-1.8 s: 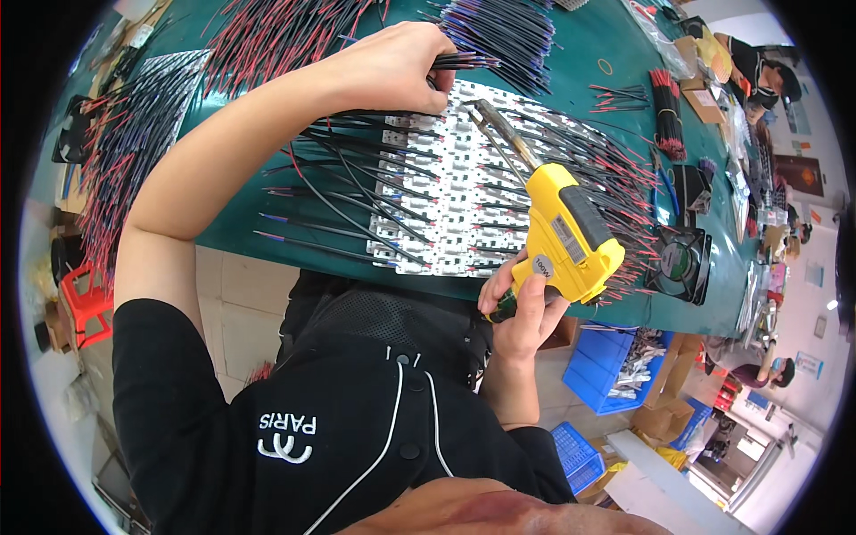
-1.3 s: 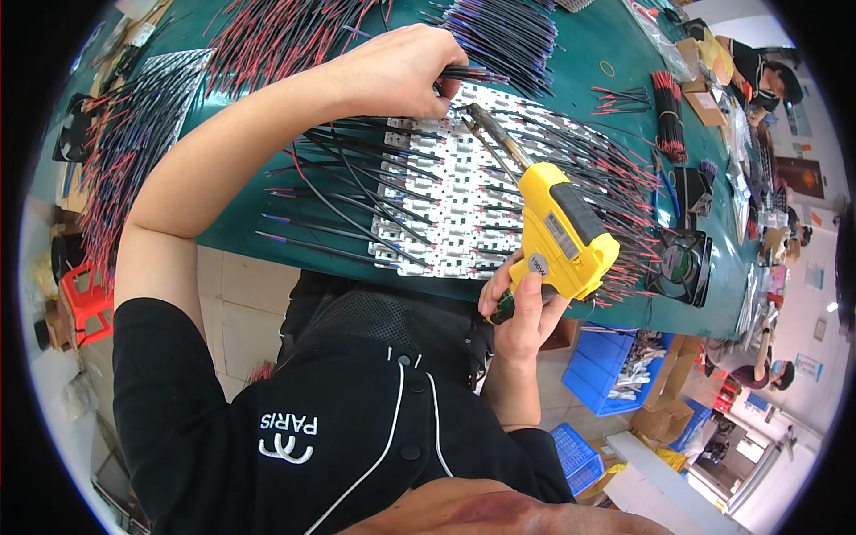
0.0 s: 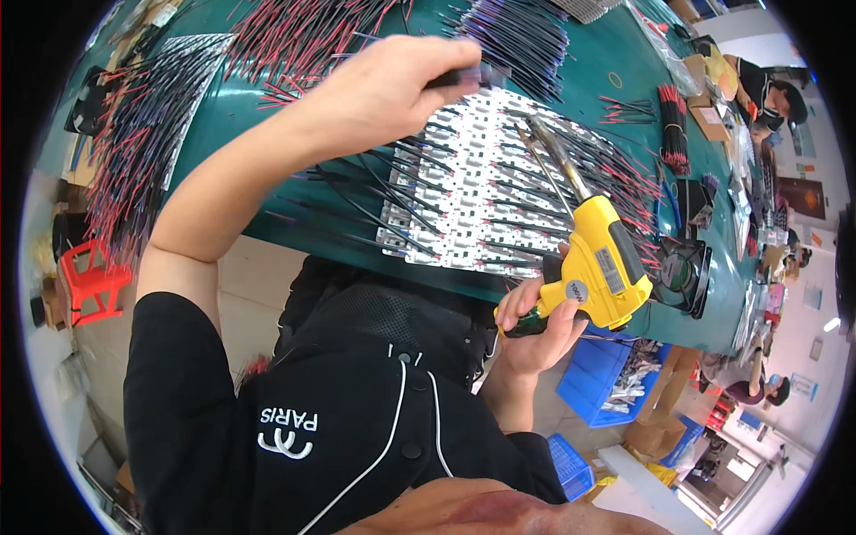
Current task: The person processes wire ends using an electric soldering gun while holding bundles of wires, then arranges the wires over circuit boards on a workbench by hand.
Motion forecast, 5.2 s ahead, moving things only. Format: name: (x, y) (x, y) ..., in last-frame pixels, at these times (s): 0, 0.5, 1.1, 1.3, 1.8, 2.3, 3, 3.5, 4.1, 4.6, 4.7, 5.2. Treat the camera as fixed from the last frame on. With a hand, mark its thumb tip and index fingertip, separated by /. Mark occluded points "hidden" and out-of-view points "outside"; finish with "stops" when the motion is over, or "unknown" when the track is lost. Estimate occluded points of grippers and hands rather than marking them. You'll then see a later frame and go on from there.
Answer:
yellow soldering gun: (598, 259) (582, 251) (568, 241) (566, 240) (560, 236) (579, 251) (560, 248) (576, 252) (554, 241) (580, 260) (580, 262) (593, 278)
bundle of black wires with blue tips: (459, 76) (461, 77) (479, 80) (480, 81) (484, 84) (483, 84) (479, 91) (480, 94) (480, 93) (473, 91) (464, 88) (385, 66)
white circuit board panel with wires: (479, 181) (479, 181) (479, 181) (479, 181) (479, 181) (479, 181) (479, 181) (479, 181) (479, 181) (479, 181) (479, 181) (505, 189)
left hand: (466, 91)/(463, 70) (454, 104)/(444, 89) (450, 109)/(445, 89) (449, 110)/(447, 91) (450, 112)/(448, 94) (453, 113)/(449, 93) (449, 121)/(447, 100) (449, 122)/(447, 100) (449, 123)/(446, 99) (449, 120)/(444, 100) (450, 117)/(442, 99) outside
right hand: (578, 299)/(567, 248) (559, 291)/(545, 249) (541, 283)/(528, 262) unknown

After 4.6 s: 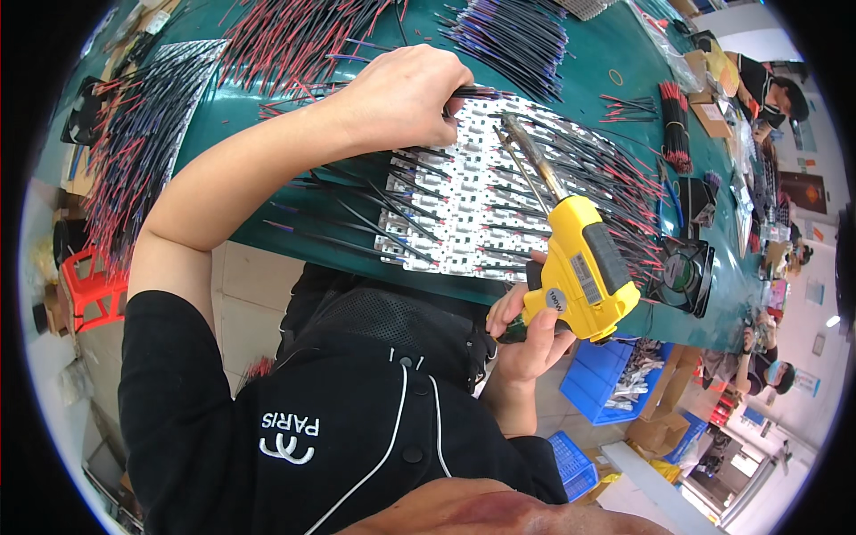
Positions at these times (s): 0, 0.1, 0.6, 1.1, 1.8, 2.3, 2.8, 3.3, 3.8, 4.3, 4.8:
yellow soldering gun: (582, 265) (582, 267) (595, 283) (600, 283) (637, 247) (765, 362) (552, 259) (539, 256) (526, 250) (506, 260) (484, 262)
bundle of black wires with blue tips: (469, 92) (460, 89) (377, 70) (262, 63) (229, 80) (244, 58) (253, 50) (244, 59) (224, 65) stops
white circuit board panel with wires: (477, 185) (477, 185) (503, 219) (449, 213) (414, 219) (420, 245) stops
left hand: (446, 123)/(440, 103) (447, 120)/(438, 102) outside outside outside outside outside outside outside outside outside
right hand: (553, 306)/(545, 257) (554, 307)/(545, 257) (572, 322)/(558, 272) (577, 329)/(557, 269) (631, 301)/(584, 234) (741, 388)/(742, 323) (542, 337)/(481, 258) (524, 337)/(465, 258) (513, 330)/(458, 255) (492, 349)/(434, 263) (453, 355)/(428, 257)

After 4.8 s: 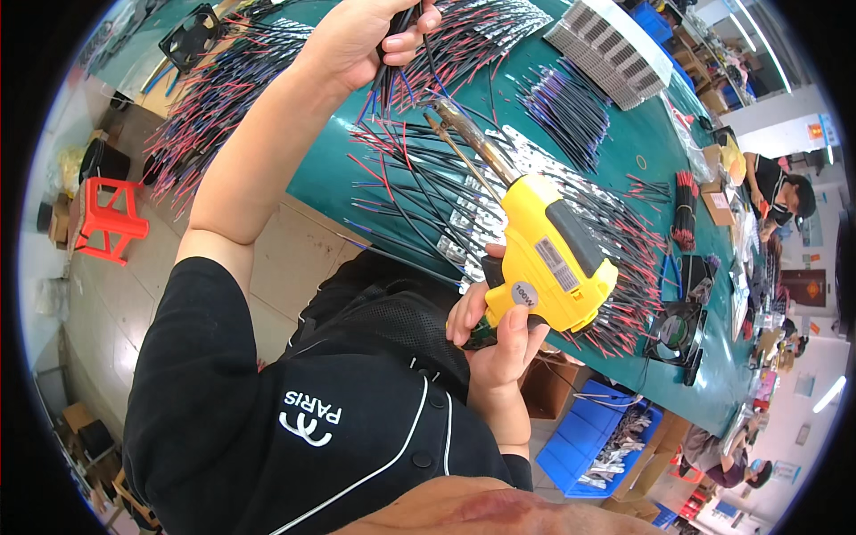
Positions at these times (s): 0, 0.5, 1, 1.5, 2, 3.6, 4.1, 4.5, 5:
yellow soldering gun: (546, 247) (510, 237) (559, 252) (577, 264) (563, 189) (648, 335) (663, 325) (675, 317) (689, 308)
bundle of black wires with blue tips: (391, 53) (387, 53) (348, 50) (338, 70) (395, 319) (428, 236) (465, 103) (359, 68) (422, 114)
white circuit board panel with wires: (500, 218) (500, 218) (500, 218) (500, 218) (500, 218) (500, 218) (587, 255) (604, 250) (553, 202)
left hand: outside outside outside/(417, 14) outside/(428, 12) (455, 341)/(435, 291) (406, 248)/(480, 218) (478, 136)/(510, 124) (360, 7)/(416, 24) (446, 109)/(449, 105)
right hand: (519, 305)/(496, 247) (490, 295)/(485, 243) (533, 298)/(516, 247) (550, 311)/(527, 250) (524, 204)/(520, 181) (671, 300)/(658, 290) unknown

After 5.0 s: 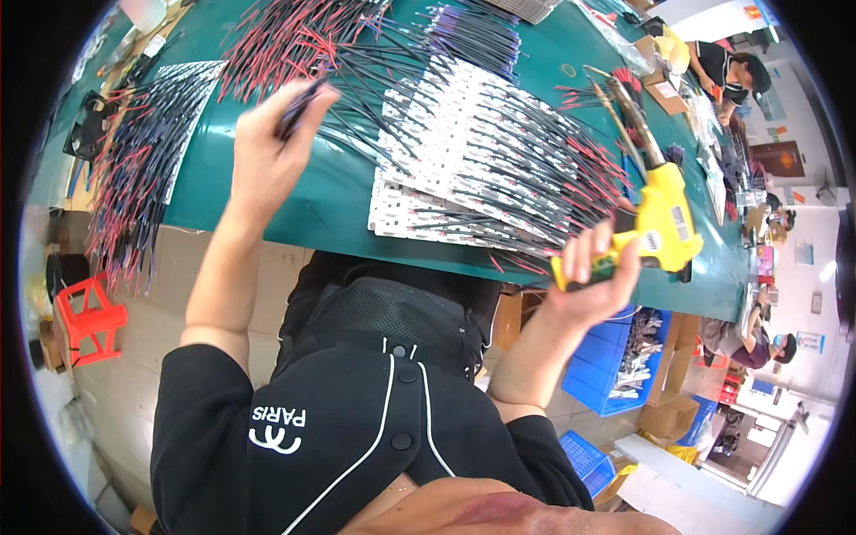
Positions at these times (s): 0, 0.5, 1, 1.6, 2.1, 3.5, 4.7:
yellow soldering gun: (659, 214) (607, 196) (605, 198) (616, 202) (560, 205) (546, 206) (574, 214)
bundle of black wires with blue tips: (300, 107) (378, 90) (421, 79) (420, 82) (427, 86) stops
left hand: (320, 92)/(325, 86) (362, 97)/(369, 75) (429, 85)/(423, 75) (427, 94)/(415, 87) (426, 104)/(414, 92) (425, 111)/(412, 103) (425, 97)/(420, 86)
right hand: (642, 245)/(629, 201) (585, 215)/(580, 188) (581, 217)/(576, 194) (598, 231)/(581, 201) (544, 240)/(532, 216) (524, 242)/(515, 230) (558, 249)/(536, 218)

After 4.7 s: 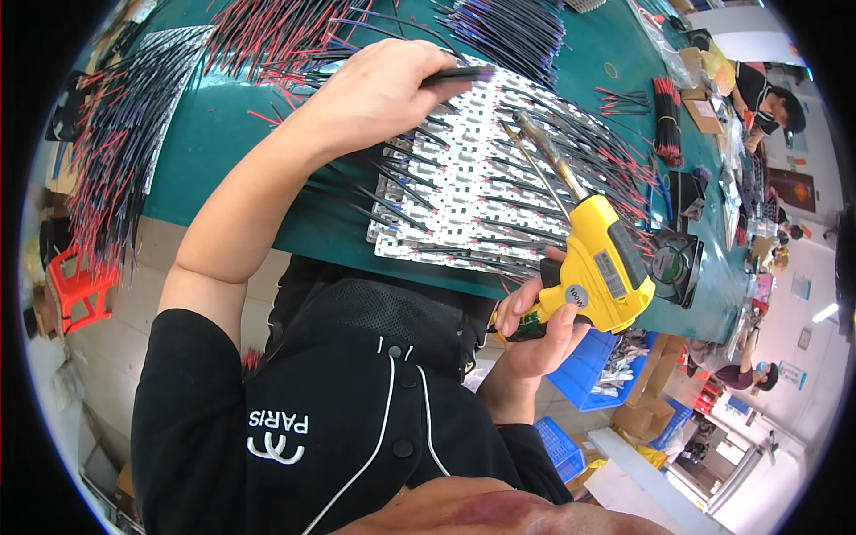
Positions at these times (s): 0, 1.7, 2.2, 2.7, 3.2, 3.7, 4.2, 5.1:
yellow soldering gun: (601, 259) (571, 263) (570, 271) (566, 263) (559, 258) (578, 270) hidden hidden
bundle of black wires with blue tips: (452, 76) (460, 107) (458, 110) (459, 113) (463, 119) (463, 120) (447, 103) (449, 93)
left hand: (450, 88)/(444, 73) (439, 125)/(441, 102) (440, 127)/(444, 103) (439, 128)/(449, 103) (442, 128)/(452, 102) (440, 128)/(453, 100) (444, 117)/(453, 91) (444, 110)/(440, 93)
right hand: (578, 302)/(558, 249) (542, 303)/(534, 262) (540, 312)/(527, 284) (536, 305)/(519, 281) (532, 299)/(518, 277) (554, 315)/(544, 267) unknown

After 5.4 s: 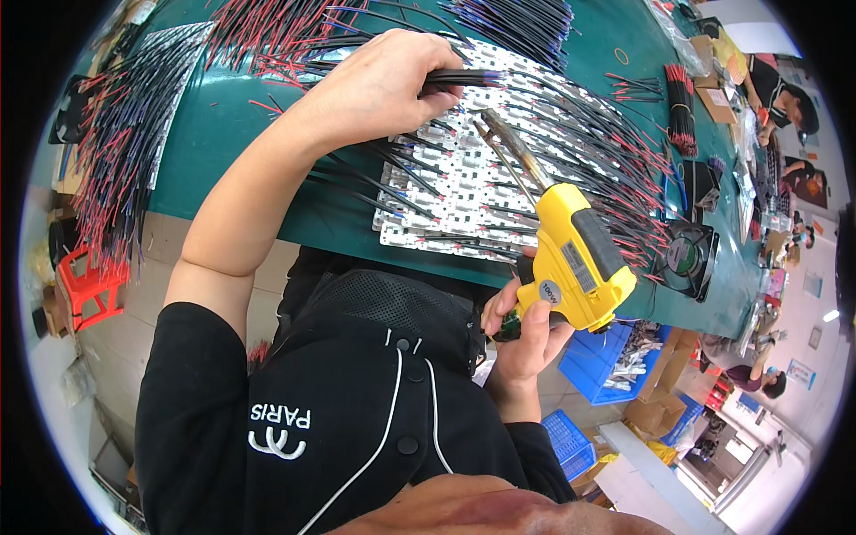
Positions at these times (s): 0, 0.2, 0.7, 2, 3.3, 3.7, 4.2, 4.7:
yellow soldering gun: (575, 253) (573, 249) (572, 243) (591, 264) (567, 259) (566, 258) (585, 269) (622, 262)
bundle of black wires with blue tips: (453, 79) (454, 78) (448, 66) (449, 69) (460, 100) (459, 100) (458, 98) hidden
left hand: (448, 95)/(444, 77) (449, 97)/(446, 76) (451, 93)/(441, 82) (448, 101)/(438, 87) (449, 109)/(450, 85) (448, 108)/(448, 87) (451, 109)/(455, 84) outside
right hand: (543, 295)/(535, 252) (539, 295)/(535, 249) (539, 292)/(540, 245) (556, 306)/(545, 258) (533, 304)/(525, 265) (534, 301)/(527, 255) (551, 313)/(542, 260) (601, 302)/(574, 247)

